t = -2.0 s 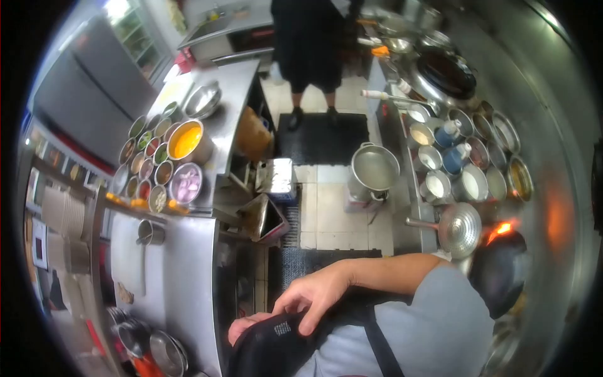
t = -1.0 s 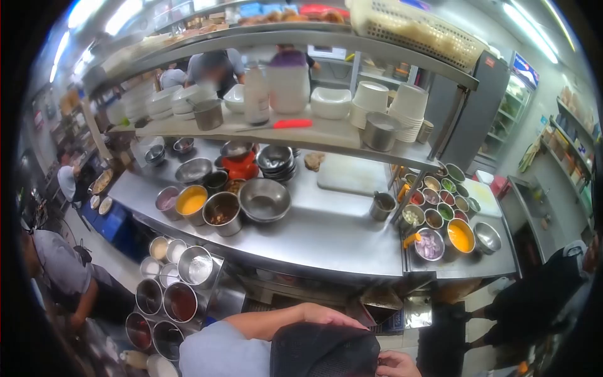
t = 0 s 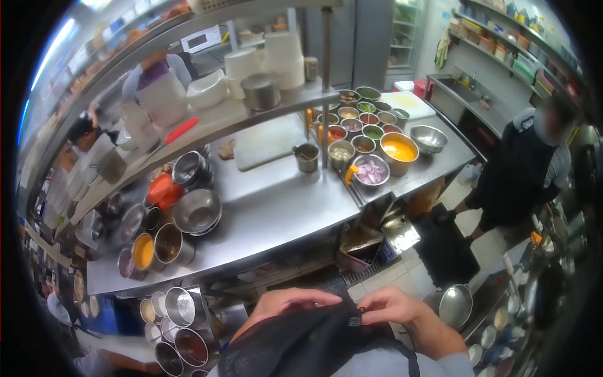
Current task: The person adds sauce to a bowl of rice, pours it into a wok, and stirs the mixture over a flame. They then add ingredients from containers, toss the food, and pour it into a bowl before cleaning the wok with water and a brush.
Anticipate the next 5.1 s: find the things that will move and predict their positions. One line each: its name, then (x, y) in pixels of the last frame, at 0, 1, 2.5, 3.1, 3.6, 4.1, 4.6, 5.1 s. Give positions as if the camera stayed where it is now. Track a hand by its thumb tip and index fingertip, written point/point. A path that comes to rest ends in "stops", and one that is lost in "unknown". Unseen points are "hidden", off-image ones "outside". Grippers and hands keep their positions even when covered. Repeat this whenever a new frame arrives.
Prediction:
left hand: (292, 310)/(328, 299) (211, 305)/(265, 277) (249, 303)/(249, 306) (231, 314)/(231, 316) (234, 308)/(236, 309) (236, 302)/(238, 302) (255, 300)/(256, 294) (230, 289)/(246, 285)
right hand: (365, 320)/(355, 313) (346, 293)/(343, 287) (344, 267)/(344, 269) (344, 260)/(344, 261) (334, 247)/(334, 245) (337, 243)/(338, 247) (347, 263)/(348, 265) (264, 261)/(266, 255)

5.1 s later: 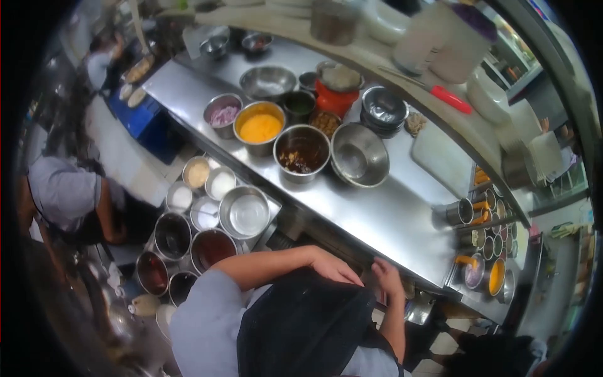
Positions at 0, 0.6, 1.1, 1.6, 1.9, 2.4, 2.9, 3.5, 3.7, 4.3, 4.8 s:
metal bowl of white rice: hidden hidden hidden hidden (427, 190) (427, 190) (427, 190) (414, 206) (438, 247) (433, 357) outside
left hand: (351, 288)/(360, 290) (354, 297)/(382, 284) (354, 102)/(355, 58) (396, 140)/(404, 84) (389, 200)/(403, 181) (388, 248)/(402, 242) (419, 195)/(413, 192) (398, 192)/(400, 192) (429, 249)/(429, 249) (427, 356)/(433, 353) outside
right hand: (374, 266)/(377, 259) (504, 140)/(501, 135) (497, 133)/(495, 135) (498, 134)/(495, 136) (497, 134)/(494, 136) (496, 153)/(493, 147) (365, 327)/(361, 328) (376, 334)/(374, 333) (344, 349)/(341, 348) outside outside

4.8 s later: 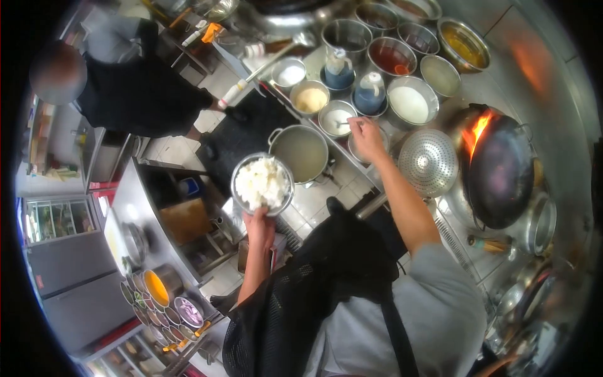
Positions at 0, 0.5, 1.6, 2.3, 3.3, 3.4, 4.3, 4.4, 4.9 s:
metal bowl of white rice: (262, 184) (282, 148) (268, 166) (273, 157) (275, 137) (273, 137) (263, 127) (261, 129) (258, 129)
small metal seasoning spoon: (345, 123) (347, 128) (311, 104) (313, 101) (347, 100) (347, 101) (323, 99) (318, 99) (316, 101)
left hand: (265, 209)/(252, 195) (282, 171)/(269, 156) (270, 187)/(259, 171) (272, 178)/(262, 162) (273, 159)/(263, 144) (272, 158)/(262, 144) (263, 147)/(252, 136) stops
right hand: (353, 122)/(352, 121) (370, 129)/(364, 128) (317, 102)/(316, 102) (320, 98)/(319, 100) (350, 94)/(347, 94) (352, 95)/(349, 95) (338, 97)/(335, 97) (333, 97)/(330, 97) (326, 96)/(325, 98)

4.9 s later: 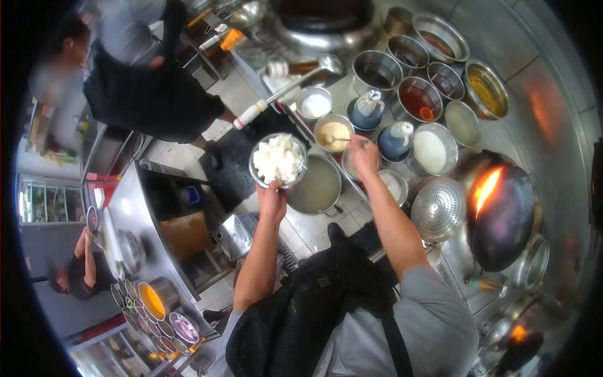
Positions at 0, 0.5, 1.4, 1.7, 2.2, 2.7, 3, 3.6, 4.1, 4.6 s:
metal bowl of white rice: (278, 161) (282, 150) (259, 175) (263, 172) (267, 169) (265, 172) (259, 174) (275, 144) (257, 171) (245, 193)
small metal seasoning spoon: (342, 139) (339, 138) (318, 109) (327, 108) (346, 115) (323, 111) (322, 111) (347, 113) (320, 112) hidden
left hand: (280, 183)/(267, 170) (282, 172)/(269, 160) (262, 195)/(250, 182) (265, 194)/(253, 180) (268, 191)/(257, 176) (266, 195)/(253, 180) (262, 196)/(249, 182) (275, 163)/(264, 151) (260, 197)/(248, 180) (251, 218)/(240, 203)
right hand: (353, 136)/(351, 137) (362, 135)/(358, 133) (326, 108)/(325, 108) (340, 108)/(338, 108) (354, 113)/(352, 111) (334, 111)/(331, 111) (333, 109)/(333, 108) (353, 111)/(350, 108) (312, 130)/(321, 112) (378, 146)/(415, 132)

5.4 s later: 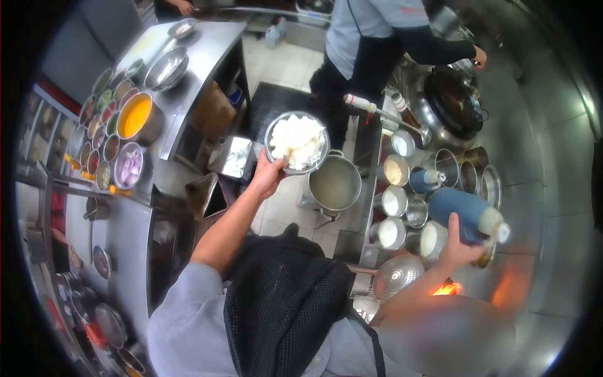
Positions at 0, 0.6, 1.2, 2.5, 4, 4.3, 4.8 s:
metal bowl of white rice: (297, 142) (226, 163) (209, 187) (202, 188) (128, 245) stops
dark sauce squeeze bottle: (464, 213) (281, 211) (258, 216) (433, 199) hidden (428, 210) (428, 210)
left hand: (286, 165)/(279, 143) (230, 181)/(217, 167) (216, 197)/(207, 188) (210, 205)/(204, 192) (176, 262)/(177, 262) (194, 269)/(197, 266) (290, 354)/(299, 354)
right hand: (457, 214)/(493, 218) (266, 212)/(266, 184) (233, 218)/(239, 194) (430, 188)/(454, 190) (281, 269)/(285, 261) (288, 325)/(292, 321) (314, 376)/(313, 376)

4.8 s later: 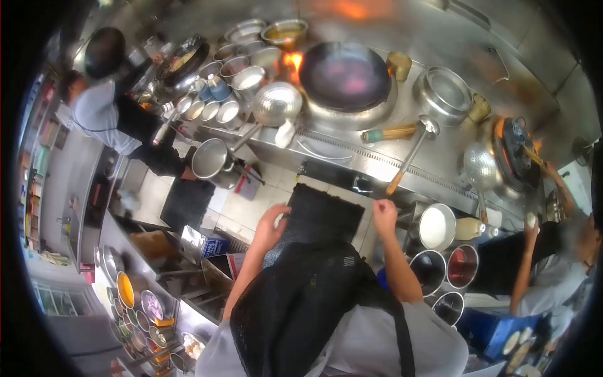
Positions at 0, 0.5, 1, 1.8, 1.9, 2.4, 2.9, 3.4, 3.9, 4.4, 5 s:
folded white cloth: (285, 134) (285, 134) (285, 134) (285, 134) (286, 133) (294, 128) (294, 129) (280, 118) (270, 116) (263, 144) (268, 151)
long metal ladle with wooden handle: (413, 154) (413, 154) (413, 154) (413, 154) (413, 154) (413, 154) (413, 154) (413, 154) (413, 151) (414, 150) (425, 154)
left hand: (286, 219)/(288, 208) (337, 133)/(335, 109) (335, 124)/(337, 100) (330, 113)/(325, 92) (303, 109)/(296, 93) (295, 135)/(283, 119) (293, 139)/(288, 122) (277, 113)/(281, 110) (256, 107)/(281, 100) (266, 134)/(265, 131) (251, 139)/(275, 138)
right hand: (375, 202)/(378, 204) (386, 192)/(393, 187) (379, 194)/(388, 190) (396, 184)/(402, 183) (396, 189)/(402, 187) (395, 178)/(401, 175) (392, 195)/(397, 192) (397, 185)/(401, 182) (390, 187)/(397, 181) (388, 182)/(402, 173) (401, 180)/(404, 184)

